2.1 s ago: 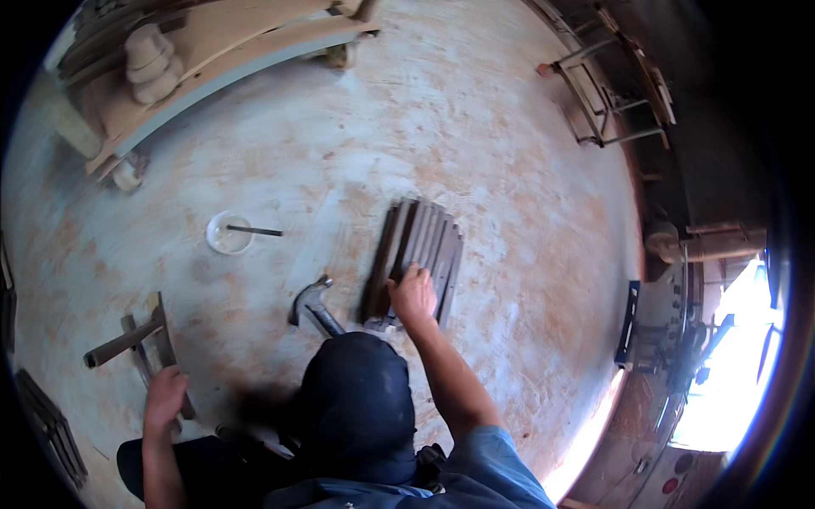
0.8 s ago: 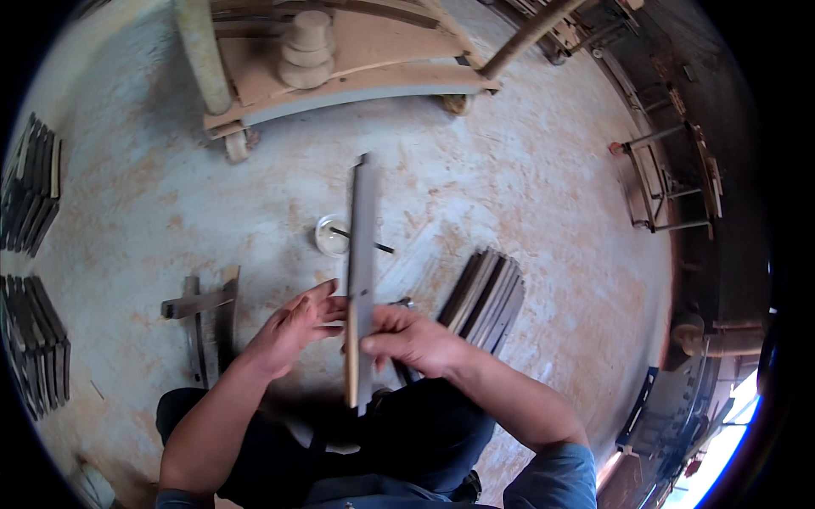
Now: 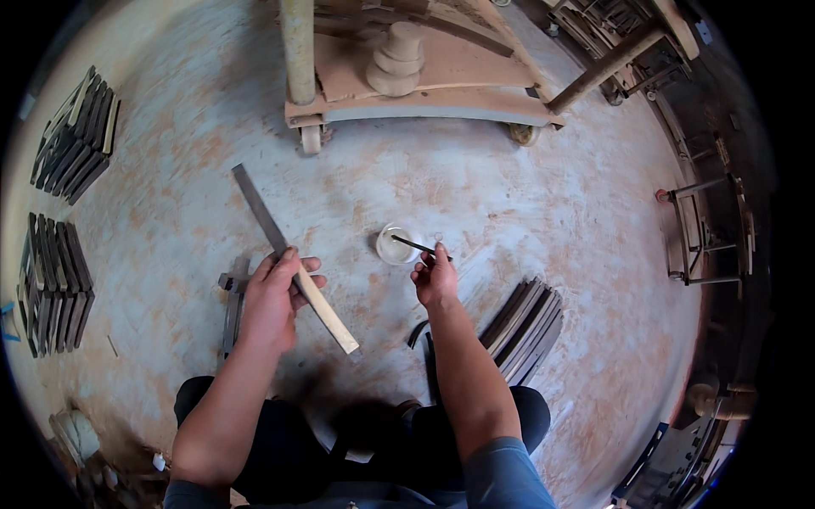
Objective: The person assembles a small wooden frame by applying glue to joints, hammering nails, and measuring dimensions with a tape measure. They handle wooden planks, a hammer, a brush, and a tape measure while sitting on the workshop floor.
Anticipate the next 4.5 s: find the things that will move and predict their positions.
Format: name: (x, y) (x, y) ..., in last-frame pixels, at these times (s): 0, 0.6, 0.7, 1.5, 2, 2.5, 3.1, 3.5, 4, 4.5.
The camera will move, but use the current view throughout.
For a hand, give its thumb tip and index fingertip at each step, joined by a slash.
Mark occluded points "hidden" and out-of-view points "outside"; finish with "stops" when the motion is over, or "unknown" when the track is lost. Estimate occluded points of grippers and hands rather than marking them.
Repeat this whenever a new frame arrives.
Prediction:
dark wooden slat with a pale edge: (293, 261) (288, 233) (290, 232) (304, 216) (307, 218) (304, 217) (313, 220) (318, 226) (320, 235) (379, 265)
thin black glue brush: (422, 248) (435, 253) (435, 258) (482, 271) (467, 280) (469, 279) (483, 271) (492, 273) (497, 275) (539, 264)
left hand: (291, 250)/(300, 253) (288, 215)/(294, 223) (286, 214)/(292, 219) (309, 201)/(310, 206) (312, 206)/(312, 210) (322, 220)/(312, 201) (330, 235)/(321, 202) (327, 253)/(323, 212) (334, 265)/(332, 228) (376, 292)/(376, 279)
right hand: (441, 245)/(434, 245) (452, 245)/(443, 253) (454, 248)/(445, 257) (486, 282)/(480, 279) (458, 294)/(459, 291) (461, 292)/(462, 287) (480, 278)/(473, 275) (491, 273)/(482, 276) (504, 268)/(489, 277) (551, 270)/(537, 266)

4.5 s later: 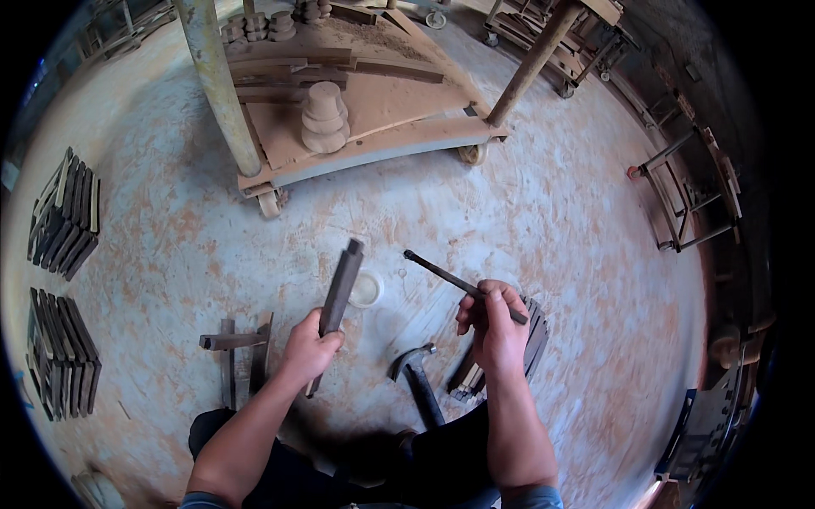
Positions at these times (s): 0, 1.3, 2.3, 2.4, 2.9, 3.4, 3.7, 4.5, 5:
dark wooden slat with a pale edge: (335, 312) (314, 333) (310, 338) (309, 338) (307, 340) (324, 336) (246, 341) (206, 423) (210, 422)
thin black glue brush: (466, 286) (421, 311) (408, 321) (408, 321) (403, 318) (399, 291) (382, 286) (375, 289) (375, 289)
left hand: (337, 335)/(337, 324) (323, 345)/(310, 322) (314, 349)/(306, 327) (312, 352)/(306, 330) (311, 352)/(316, 321) (318, 361)/(315, 336) (261, 377)/(255, 347) (219, 420)/(203, 410) (223, 420)/(209, 411)
right hand: (488, 288)/(475, 287) (425, 320)/(425, 310) (414, 334)/(410, 325) (415, 333)/(412, 325) (412, 331)/(408, 321) (405, 286)/(404, 293) (407, 265)/(408, 270) (444, 414)/(445, 413) (448, 421)/(449, 419)

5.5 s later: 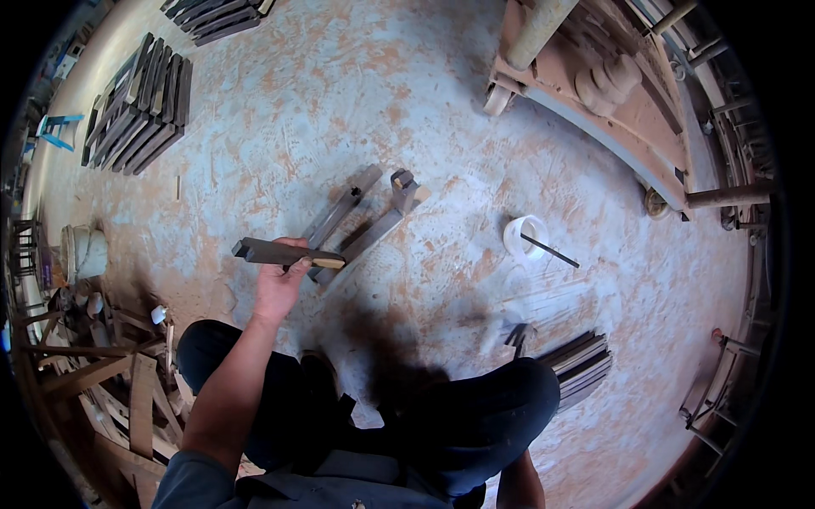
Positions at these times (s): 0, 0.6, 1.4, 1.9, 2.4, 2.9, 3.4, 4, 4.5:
dark wooden slat with a pale edge: (288, 256) (311, 269) (316, 268) (313, 270) (315, 270) (337, 284) (365, 309) (265, 238) (265, 238)
claw hammer: (517, 344) (611, 367) (310, 346) (303, 347) (293, 369) (435, 401) (538, 410) (536, 384) (521, 376)
curved wooden rail with attached slat: (373, 232) (373, 232) (373, 232) (373, 232) (373, 232) (376, 235) (365, 217) (301, 163) (284, 160)
left hand: (308, 262)/(301, 243) (332, 272)/(327, 258) (332, 273)/(326, 260) (335, 273)/(326, 259) (335, 275)/(325, 258) (324, 256)/(336, 266) (371, 282)/(367, 288) (280, 221)/(270, 225) (274, 220)/(268, 225)
right hand: (488, 399)/(490, 395) (575, 399)/(579, 383) (363, 378)/(388, 351) (353, 393)/(382, 371) (359, 392)/(392, 372) (463, 426)/(477, 402) (543, 425)/(535, 423) (541, 403)/(533, 408) (533, 397)/(526, 403)

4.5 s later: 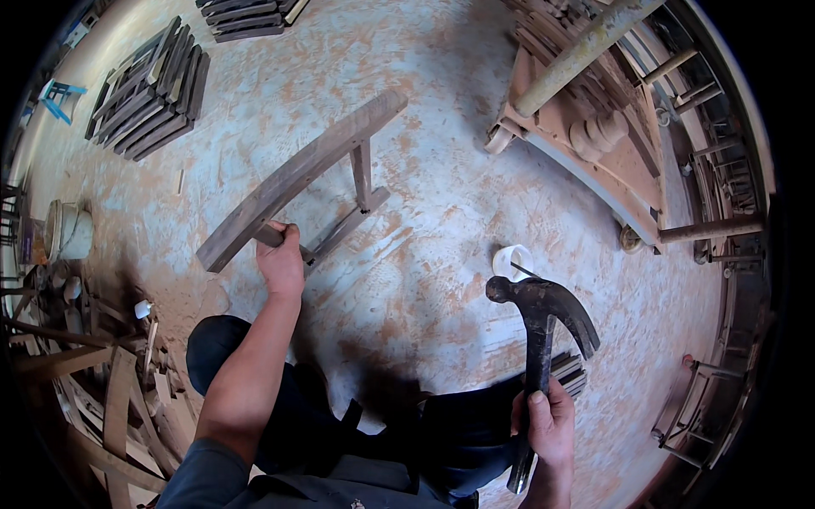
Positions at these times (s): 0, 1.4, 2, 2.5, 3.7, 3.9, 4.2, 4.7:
dark wooden slat with a pale edge: (280, 242) (282, 245) (280, 244) (280, 247) (284, 251) (282, 254) (290, 258) (290, 256)
claw hammer: (539, 354) (510, 337) (503, 323) (468, 225) (422, 190) (412, 186) (413, 187) (403, 252)
curved wooden rail with attached slat: (303, 171) (315, 187) (312, 184) (311, 189) (299, 204) (293, 207) (294, 211) (320, 186)
left hand: (291, 226)/(285, 230) (292, 230)/(289, 234) (289, 229)/(285, 230) (286, 232)/(288, 235) (298, 242)/(296, 248) (302, 246)/(297, 253) (299, 304)/(285, 282) (267, 266)/(234, 259)
right hand: (534, 388)/(526, 396) (510, 370)/(504, 375) (505, 360)/(499, 364) (479, 284)/(484, 274) (440, 233)/(463, 247) (434, 230)/(459, 244) (432, 234)/(457, 243) (422, 300)/(437, 300)

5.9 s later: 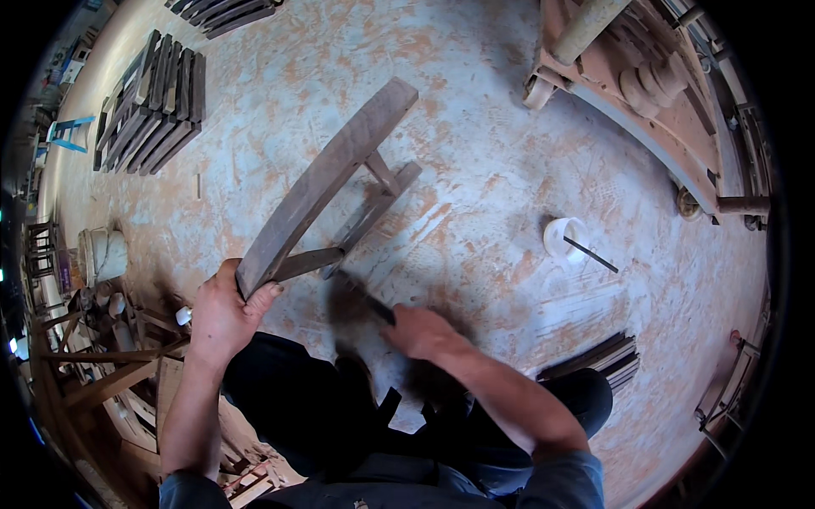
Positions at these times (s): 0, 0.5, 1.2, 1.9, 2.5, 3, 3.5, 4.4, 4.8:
claw hammer: (372, 303) (334, 298) (343, 304) (400, 201) (351, 275) (329, 297) (371, 242) (344, 267) (327, 286)
curved wooden rail with attached slat: (321, 178) (320, 175) (314, 177) (339, 194) (344, 192) (346, 193) (340, 192) (347, 189) (351, 190)
dark wooden rail with mortise holes: (371, 216) (378, 219) (374, 220) (325, 244) (312, 262) (345, 229) (334, 246) (339, 241) (355, 227)
left hand: (279, 289)/(242, 266) (281, 286)/(245, 264) (277, 288)/(246, 266) (291, 290)/(261, 261) (295, 293)/(263, 255) (301, 292)/(264, 250) (298, 293)/(258, 245) (296, 289)/(256, 240) (298, 286)/(258, 236)
right hand: (387, 324)/(399, 318) (344, 320)/(356, 312) (357, 334)/(371, 329) (440, 280)/(478, 254) (382, 347)/(428, 319) (375, 355)/(413, 328) (402, 311)/(446, 287) (377, 323)/(423, 298) (372, 339)/(414, 314)

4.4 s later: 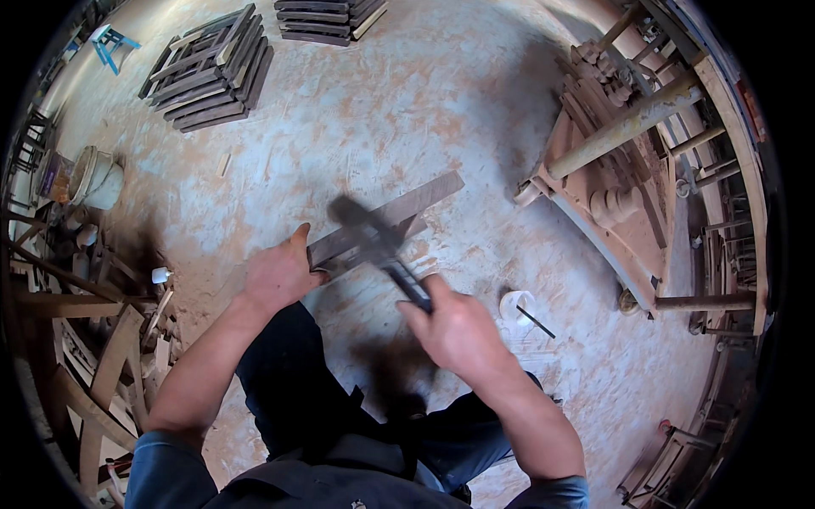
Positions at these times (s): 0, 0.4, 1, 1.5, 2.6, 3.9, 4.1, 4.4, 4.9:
claw hammer: (392, 263) (375, 274) (412, 247) (455, 221) (491, 365) (460, 386) stops
curved wooden rail with attached slat: (382, 219) (385, 221) (380, 221) (381, 219) (364, 216) (349, 317) (345, 318) (339, 314) (339, 314)
dark wooden rail with mortise holes: (372, 252) (386, 246) (366, 253) (377, 247) (380, 246) (365, 202) stops
left hand: (321, 278)/(300, 229) (323, 276)/(304, 227) (323, 276)/(301, 224) (326, 277)/(302, 222) (327, 296)/(308, 253) (325, 256)/(313, 248) (323, 253)/(311, 243) (281, 300)/(269, 284) (269, 374)/(255, 350)
right hand: (410, 301)/(437, 295) (400, 313)/(426, 306) (422, 295)/(448, 294) (456, 264)/(478, 270) (492, 391)/(498, 401) (452, 415)/(466, 412) (458, 416)/(466, 413) (489, 410)/(488, 413) (528, 357)/(525, 369)

